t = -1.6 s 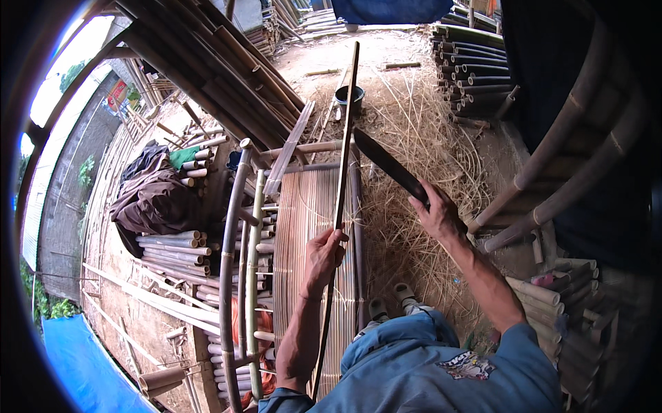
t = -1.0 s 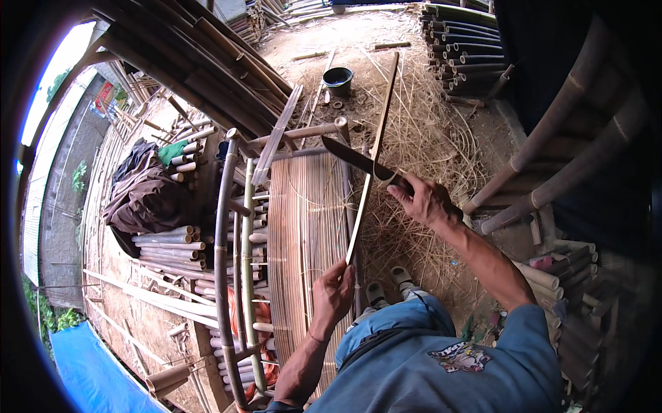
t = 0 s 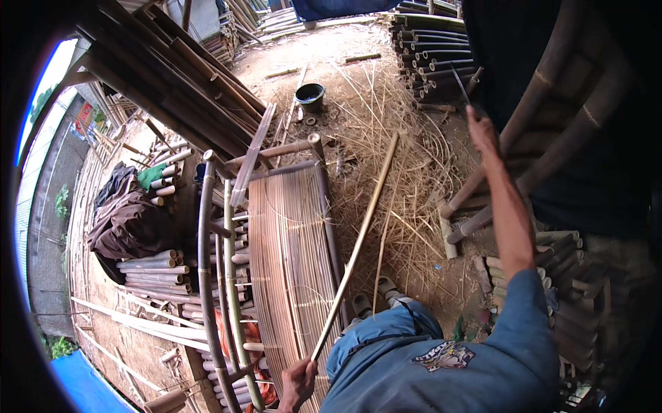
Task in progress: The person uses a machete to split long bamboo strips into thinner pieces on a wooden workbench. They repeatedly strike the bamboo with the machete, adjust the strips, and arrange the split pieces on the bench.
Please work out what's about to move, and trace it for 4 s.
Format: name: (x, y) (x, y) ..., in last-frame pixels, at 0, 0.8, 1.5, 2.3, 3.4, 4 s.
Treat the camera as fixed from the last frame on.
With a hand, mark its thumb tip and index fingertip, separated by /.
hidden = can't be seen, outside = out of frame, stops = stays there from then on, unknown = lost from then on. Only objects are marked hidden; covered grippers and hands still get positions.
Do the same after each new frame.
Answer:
machete with wooden handle: (467, 99) (361, 184) (462, 104) (393, 179) (334, 179) (314, 240)
long bamboo strip: (350, 268) (345, 256) (342, 270) (352, 255) (287, 268) (303, 226)
left hand: (313, 363)/(316, 357) (336, 299)/(341, 287) (311, 371)/(317, 361) (318, 299)/(338, 305) (307, 324)/(280, 303) (317, 291)/(319, 286)
right hand: (460, 107)/(467, 123) (372, 210)/(385, 211) (456, 116)/(458, 136) (375, 195)/(371, 204) (317, 187)/(321, 195) (328, 253)/(339, 237)

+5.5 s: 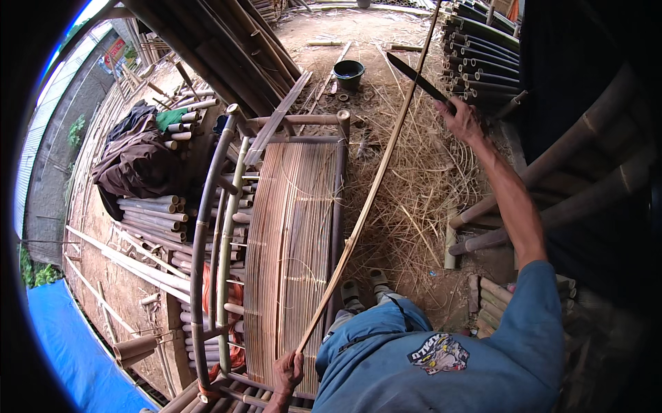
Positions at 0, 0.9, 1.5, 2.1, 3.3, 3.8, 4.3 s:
machete with wooden handle: (426, 87) (347, 226) (366, 191) (460, 91) (351, 223) (405, 151) (424, 149)
long bamboo strip: (370, 198) (350, 186) (354, 204) (385, 215) (357, 196) (367, 232) (364, 241)
left hand: (299, 356)/(299, 358) (363, 276)/(347, 247) (336, 314)/(328, 287) (311, 361)/(311, 347) (339, 248)/(344, 239) (342, 284)/(348, 277) (305, 333)/(315, 330)
right hand: (435, 110)/(447, 117) (358, 250)/(377, 241) (381, 211)/(394, 209) (466, 114)/(469, 126) (371, 221)/(387, 210) (414, 169)/(425, 175) (437, 165)/(445, 168)

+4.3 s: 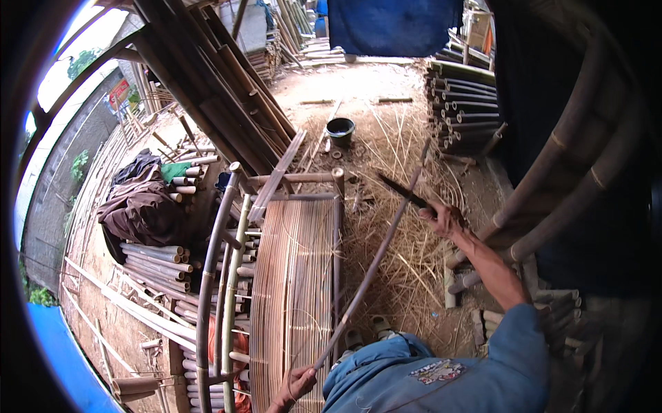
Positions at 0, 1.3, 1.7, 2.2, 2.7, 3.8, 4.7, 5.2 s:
machete with wooden handle: (412, 197) (387, 245) (395, 237) (444, 191) (472, 168) (382, 214) (390, 214) (385, 234)
long bamboo strip: (364, 284) (372, 257) (373, 273) (378, 285) (372, 286) (360, 258) (354, 296) (356, 302)
left hand: (313, 370)/(322, 367) (364, 288)/(362, 282) (362, 306)/(361, 297) (325, 361)/(328, 359) (300, 380)/(302, 377) (357, 273)/(367, 277) (345, 322)/(350, 329) (343, 332)/(349, 340)
right hand: (424, 210)/(432, 212) (388, 267)/(401, 265) (401, 254)/(414, 257) (449, 206)/(458, 215) (473, 180)/(477, 192) (376, 234)/(384, 241) (399, 231)/(413, 236) (393, 255)/(404, 248)

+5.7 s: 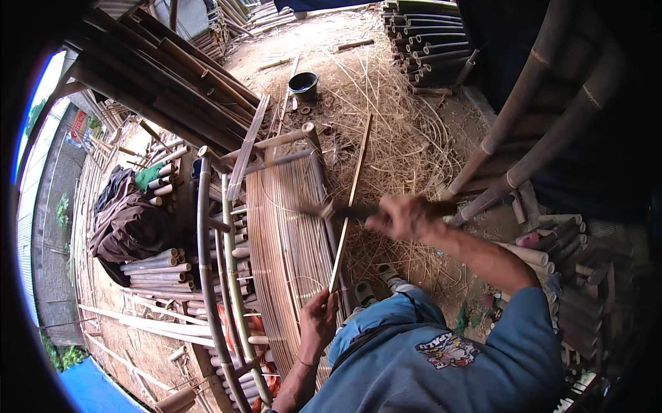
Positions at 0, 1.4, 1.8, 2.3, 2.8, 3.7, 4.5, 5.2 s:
machete with wooden handle: (359, 212) (369, 214) (373, 215) (458, 205) (472, 256) (447, 209) (382, 195) (372, 172)
long bamboo strip: (336, 263) (345, 282) (335, 284) (260, 236) (196, 149) (488, 208) (428, 158) (377, 134)
left hand: (334, 298)/(335, 296) (330, 328)/(339, 338) (324, 323)/(322, 329) (268, 290)/(271, 282) unknown
right hand: (375, 217)/(393, 210) (390, 218)/(406, 210) (387, 229)/(405, 221) (442, 180)/(451, 198) (473, 269)/(469, 273) (481, 230)/(475, 229) (422, 211)/(427, 207) (393, 189)/(404, 196)

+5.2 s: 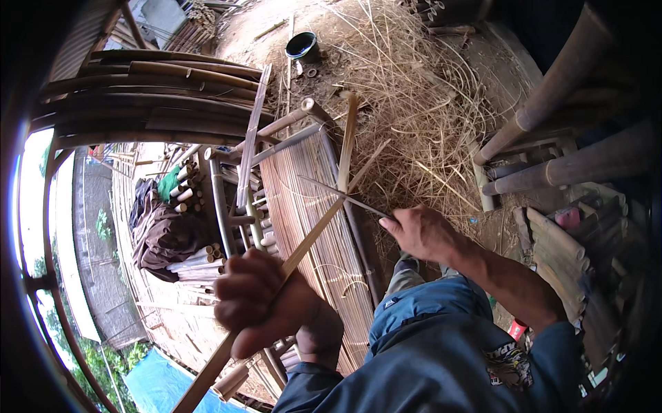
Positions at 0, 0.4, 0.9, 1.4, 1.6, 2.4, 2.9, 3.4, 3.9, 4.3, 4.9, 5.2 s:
machete with wooden handle: (357, 202) (322, 192) (327, 143) (403, 53) (427, 66) (425, 18) (403, 121) (375, 125) (401, 140) (418, 104) (416, 137) (407, 128)
long bamboo strip: (298, 255) (294, 221) (251, 152) (389, 18) (427, 28) outside (389, 26) (389, 108) (399, 98) (406, 72) (412, 92) (406, 100)
left hand: (234, 369)/(258, 310) (211, 346)/(249, 293) (129, 233)/(165, 168) outside outside outside outside (353, 102)/(377, 109) (366, 81)/(385, 93) (393, 71)/(411, 78) (387, 82)/(402, 85) (394, 90)/(394, 91)
right hand: (383, 225)/(400, 227) (348, 218)/(363, 218) (352, 159)/(364, 167) (418, 65)/(444, 89) (436, 77)/(457, 96) (438, 25)/(455, 35) (416, 133)/(426, 137) (398, 136)/(407, 146) (415, 149)/(423, 153) (422, 108)/(434, 118) (426, 142)/(432, 148) (417, 137)/(421, 146)

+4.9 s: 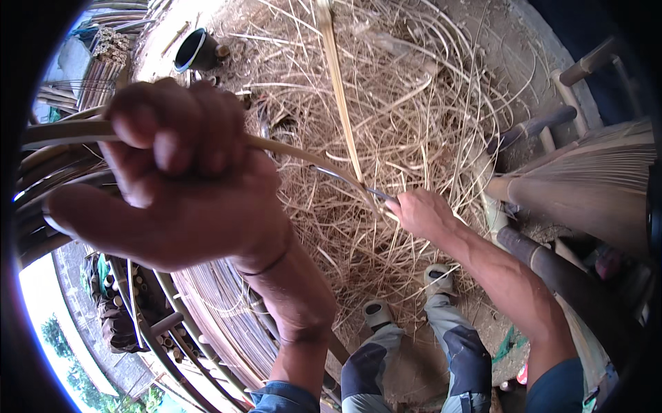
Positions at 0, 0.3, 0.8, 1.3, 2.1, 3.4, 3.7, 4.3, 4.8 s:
machete with wooden handle: (367, 190) (338, 188) (393, 231) (372, 282) hidden hidden hidden hidden hidden
long bamboo strip: (253, 142) (254, 178) (280, 267) (242, 364) outside outside outside hidden outside
left hand: (60, 227)/(153, 152) (81, 272)/(124, 223) (99, 347)/(133, 359) (171, 406)/(190, 412) outside outside outside unknown
right hand: (392, 200)/(407, 207) (366, 210)/(378, 228) (406, 235)/(411, 246) (363, 302)/(368, 305) unknown

